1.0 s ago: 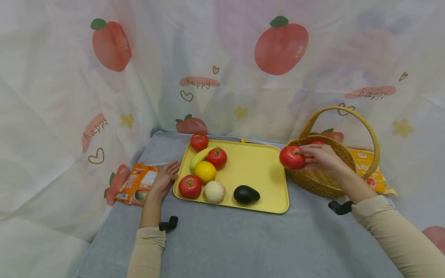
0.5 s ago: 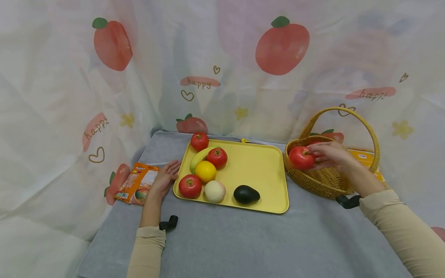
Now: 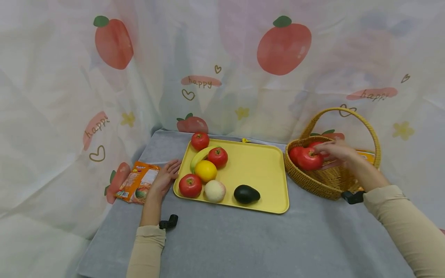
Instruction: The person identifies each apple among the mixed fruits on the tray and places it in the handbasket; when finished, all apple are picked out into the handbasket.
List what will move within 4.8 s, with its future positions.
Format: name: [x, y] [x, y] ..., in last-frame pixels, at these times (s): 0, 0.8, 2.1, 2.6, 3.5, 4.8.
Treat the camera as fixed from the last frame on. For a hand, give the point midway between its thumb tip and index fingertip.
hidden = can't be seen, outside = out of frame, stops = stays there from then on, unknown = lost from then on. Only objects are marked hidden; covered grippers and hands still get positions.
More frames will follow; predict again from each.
red apple: [309, 159] [312, 170] stops
right hand: [319, 150] [320, 161] [307, 145] [294, 141] [268, 139] [239, 145]

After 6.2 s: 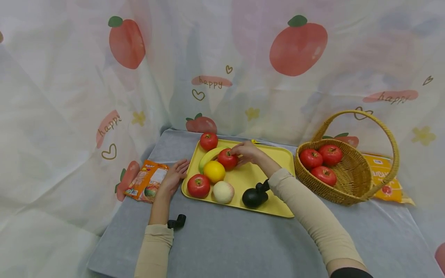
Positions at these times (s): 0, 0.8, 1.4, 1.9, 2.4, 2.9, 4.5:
red apple: [227, 159] [241, 150] [260, 144] [272, 145] [282, 146] [298, 149] [334, 157]
right hand: [238, 152] [252, 144] [272, 137] [284, 136] [294, 138] [311, 140] [347, 151]

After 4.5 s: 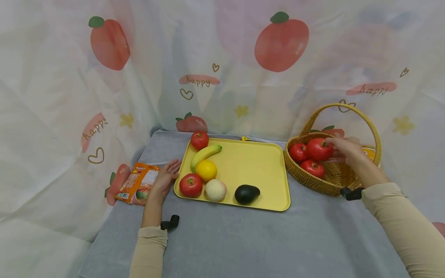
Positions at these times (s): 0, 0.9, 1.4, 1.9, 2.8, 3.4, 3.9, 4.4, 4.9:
red apple: [319, 149] hidden hidden [332, 162] stops

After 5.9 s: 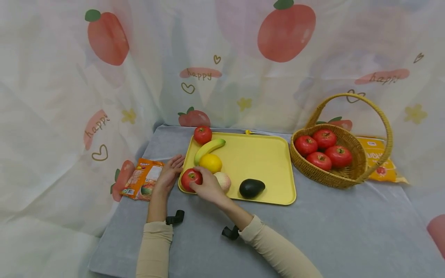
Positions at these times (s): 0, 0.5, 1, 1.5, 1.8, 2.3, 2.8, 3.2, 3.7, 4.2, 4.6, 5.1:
red apple: [192, 180] [190, 180] [190, 180] [190, 180] [193, 178] [204, 170] [220, 163] [227, 160] [238, 157] [256, 154] [269, 149] [283, 143]
right hand: [200, 174] [199, 170] [200, 170] [202, 170] [203, 168] [214, 161] [231, 155] [239, 152] [249, 149] [269, 145] [281, 141] [296, 134]

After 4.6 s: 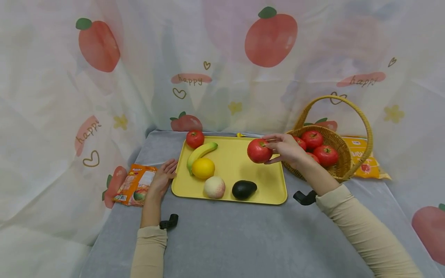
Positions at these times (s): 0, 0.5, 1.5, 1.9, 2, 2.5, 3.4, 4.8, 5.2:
red apple: [259, 151] [273, 144] [300, 134] [303, 132] [305, 132] stops
right hand: [271, 142] [284, 135] [313, 126] [317, 124] [318, 125] [320, 122] [272, 121] [213, 127] [207, 132]

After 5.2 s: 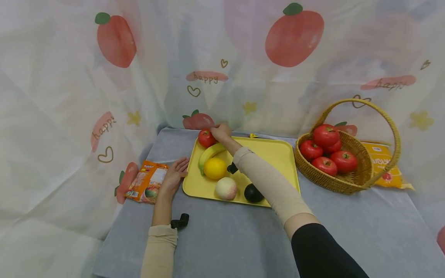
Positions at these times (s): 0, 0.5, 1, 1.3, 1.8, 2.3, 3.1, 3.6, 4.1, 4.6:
red apple: [207, 138] [206, 139] [207, 138] [205, 137] [208, 135] [215, 135] [228, 138] [242, 138] [256, 139] [274, 141]
right hand: [220, 132] [217, 132] [216, 131] [216, 130] [219, 128] [226, 128] [239, 130] [254, 130] [268, 131] [287, 132]

